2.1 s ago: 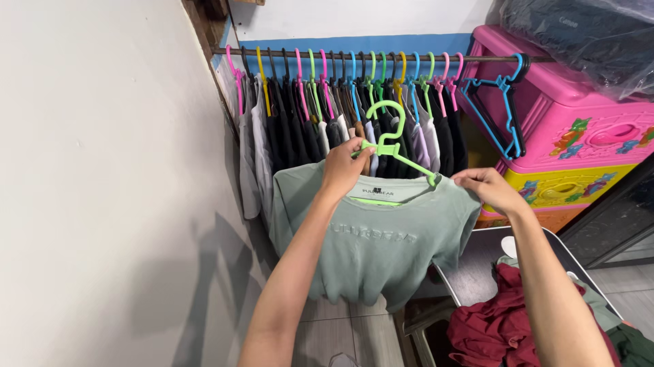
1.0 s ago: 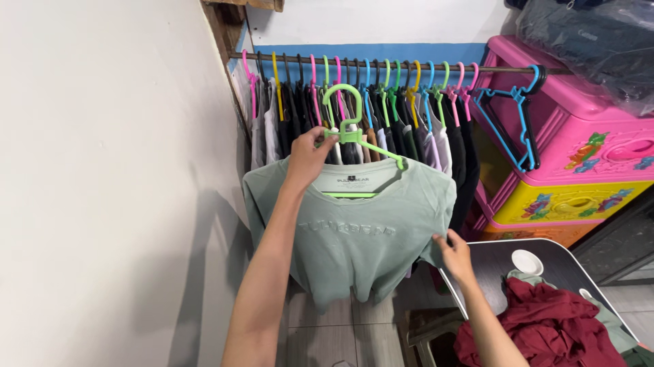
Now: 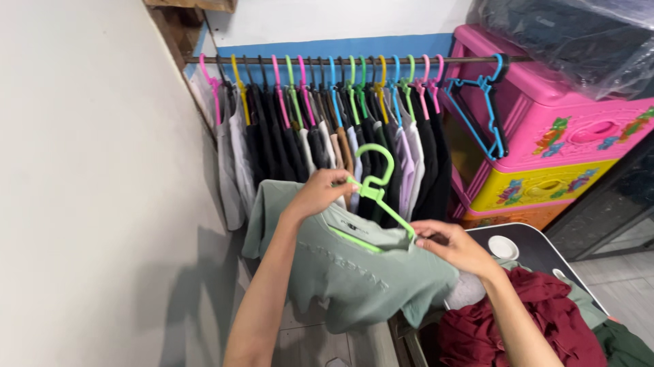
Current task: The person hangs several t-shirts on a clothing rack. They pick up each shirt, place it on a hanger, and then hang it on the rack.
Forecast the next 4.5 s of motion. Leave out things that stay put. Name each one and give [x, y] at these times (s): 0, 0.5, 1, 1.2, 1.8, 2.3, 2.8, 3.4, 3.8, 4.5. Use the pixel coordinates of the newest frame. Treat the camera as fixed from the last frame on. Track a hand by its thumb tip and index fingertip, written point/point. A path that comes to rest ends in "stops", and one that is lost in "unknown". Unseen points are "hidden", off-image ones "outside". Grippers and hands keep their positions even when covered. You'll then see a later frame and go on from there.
sage green embossed t-shirt: [347, 270] [410, 305] [449, 301] [443, 286] [438, 232] [449, 178] [448, 168] [439, 177] [443, 173] [443, 173]
light green plastic hanger: [368, 202] [450, 244] [513, 244] [511, 223] [496, 165] [470, 85] [441, 79] [437, 88] stops
left hand: [354, 186]/[354, 189] [438, 226]/[440, 221] [502, 228]/[506, 218] [481, 194]/[481, 186] [436, 168]/[441, 158] [431, 167]/[439, 158] [428, 166]/[432, 160] [427, 166]/[434, 158] [434, 163]/[439, 149] [491, 229]/[503, 216]
right hand: [418, 244]/[409, 226] [466, 303]/[463, 281] [505, 304]/[510, 284] [502, 288]/[507, 271] [486, 220]/[493, 209] [475, 129]/[483, 118] [449, 116]/[451, 107] [438, 127]/[445, 113] [444, 152]/[458, 129] [506, 248]/[532, 233]

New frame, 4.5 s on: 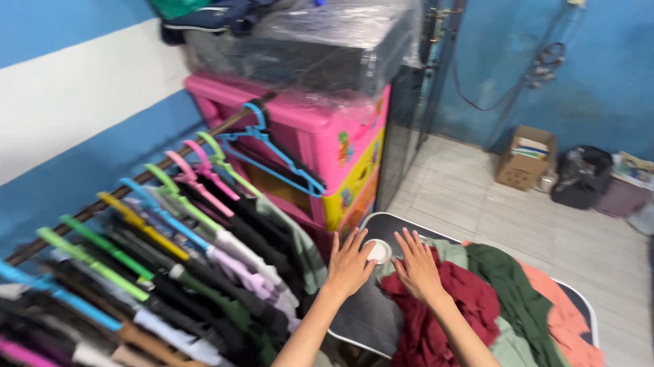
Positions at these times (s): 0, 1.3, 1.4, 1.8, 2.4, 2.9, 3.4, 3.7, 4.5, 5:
maroon "KEEP OFF" t-shirt: [450, 311] [446, 302] [447, 299] [410, 280] [404, 281] [399, 277] [399, 259] [408, 268] [405, 283] [411, 282]
left hand: [375, 261]/[373, 241] [430, 268]/[425, 263] [420, 252]/[414, 246] [353, 212]/[349, 210] [366, 272]/[370, 258] [365, 294]/[366, 273] [338, 238]/[336, 241] [377, 246]/[376, 247] [385, 249]/[392, 237] [398, 256]/[389, 230]
right hand: [392, 261]/[398, 234] [485, 290]/[486, 288] [489, 279]/[488, 280] [490, 220]/[487, 222] [445, 244]/[440, 240] [422, 247]/[419, 240] [460, 202]/[458, 204] [464, 190]/[461, 190] [442, 306]/[449, 319] [443, 323]/[442, 331]

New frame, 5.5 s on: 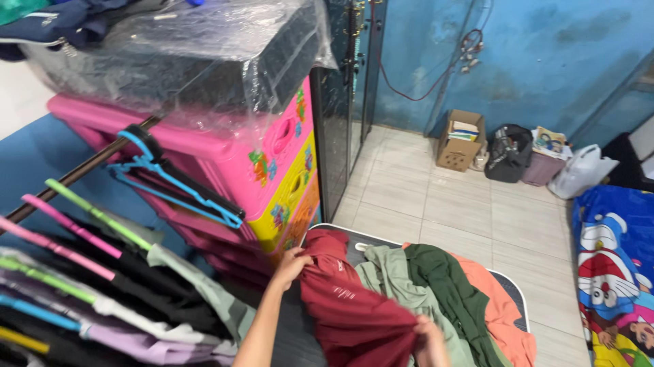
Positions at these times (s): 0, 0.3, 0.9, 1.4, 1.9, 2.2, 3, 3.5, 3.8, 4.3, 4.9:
maroon "KEEP OFF" t-shirt: [356, 311] [382, 302] [391, 327] [400, 321] [389, 313] [384, 314] [403, 348] [387, 327] [384, 324] [321, 296] [321, 296]
left hand: [312, 259]/[314, 253] [303, 258]/[301, 258] [345, 340]/[339, 316] [334, 298]/[331, 294] [304, 262]/[303, 264] [299, 257]/[294, 252] [311, 278]/[319, 272] [336, 252]/[340, 247] [340, 253]/[343, 247] [331, 242]/[331, 230] [198, 198]/[184, 188]
right hand: [418, 321]/[410, 312] [498, 283]/[490, 278] [463, 301]/[462, 308] [470, 286]/[468, 284] [493, 248]/[489, 259] [476, 258]/[477, 268] [554, 312]/[550, 312] [464, 282]/[466, 283] [457, 281]/[460, 281] [428, 253]/[430, 251] [287, 236]/[288, 229]

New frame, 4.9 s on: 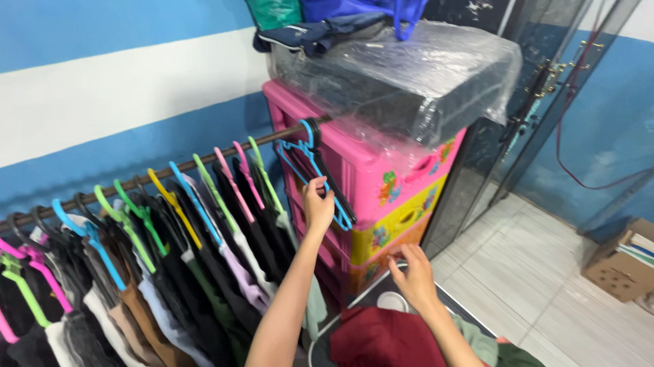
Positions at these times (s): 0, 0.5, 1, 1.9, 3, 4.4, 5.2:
maroon "KEEP OFF" t-shirt: [388, 342] [388, 342] [388, 342] [388, 342] outside outside outside
blue plastic hanger: [312, 175] [312, 176] [310, 172] [407, 283] [406, 313] [473, 321] [475, 312]
left hand: [330, 191]/[324, 179] [319, 168]/[310, 163] [317, 171]/[315, 162] [379, 262]/[377, 244] [372, 297]/[372, 291] [438, 302]/[439, 295] outside/[496, 361]
right hand: [389, 259]/[393, 253] [337, 224]/[339, 207] [342, 225]/[338, 211] [489, 337]/[489, 326] outside [515, 351]/[515, 333] [530, 346]/[519, 347]

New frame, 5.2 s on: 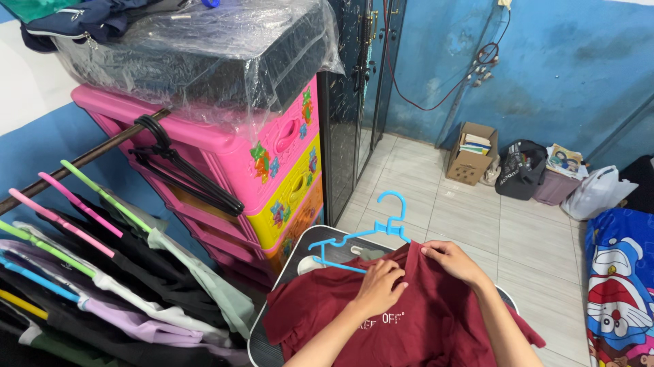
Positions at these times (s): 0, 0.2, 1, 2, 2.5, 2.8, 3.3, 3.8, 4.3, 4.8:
maroon "KEEP OFF" t-shirt: [404, 318] [399, 317] [379, 310] [384, 309] [387, 305] [379, 304] [379, 289] [363, 274] [286, 335] outside
blue plastic hanger: [378, 243] [383, 240] [395, 240] [393, 243] [373, 232] [371, 227] [386, 194] [372, 171] [278, 174] [106, 293]
left hand: [406, 284]/[404, 273] [400, 281]/[396, 274] [306, 265]/[316, 254] [325, 234]/[326, 237] [326, 247]/[322, 246] [323, 240]/[317, 234] [289, 247]/[247, 228] [311, 284]/[309, 276] outside/[200, 357] outside
right hand: [424, 249]/[418, 253] [430, 248]/[423, 250] [439, 253]/[432, 253] [434, 251]/[427, 253] [453, 249]/[448, 245] [447, 243]/[443, 231] [452, 223]/[447, 217] [441, 208]/[435, 203] [362, 211]/[357, 205] [235, 298]/[230, 289]

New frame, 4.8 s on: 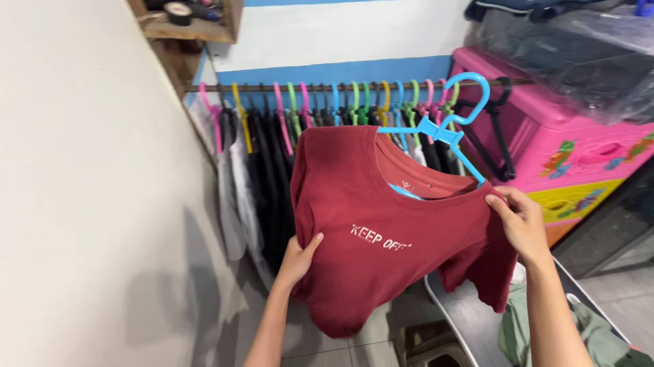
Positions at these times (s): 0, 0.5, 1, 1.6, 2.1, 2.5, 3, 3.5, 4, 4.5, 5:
maroon "KEEP OFF" t-shirt: [383, 240] [379, 242] [384, 233] [395, 233] [390, 249] [382, 256] [376, 251] [355, 259] [349, 261] [354, 252] [356, 237]
blue plastic hanger: [434, 143] [410, 151] [430, 140] [451, 139] [403, 168] [390, 179] [387, 177] [366, 186] [343, 182] [342, 170] [345, 153]
left hand: [320, 235]/[322, 229] [294, 239]/[294, 239] [278, 225]/[275, 218] [242, 209]/[246, 207] [293, 189]/[291, 180] [355, 183]/[356, 191] [372, 176]/[371, 161] [351, 182]/[356, 162] [327, 181]/[328, 160] [324, 170]/[323, 151] [328, 153]/[327, 130]
right hand: [489, 199]/[488, 193] [473, 179]/[472, 174] [489, 173]/[487, 168] [509, 176]/[507, 174] [466, 186]/[465, 181] [452, 193]/[450, 191] [447, 192]/[445, 190] [456, 185]/[450, 184] [443, 206]/[439, 206] [455, 218]/[459, 212] [410, 254]/[422, 247]

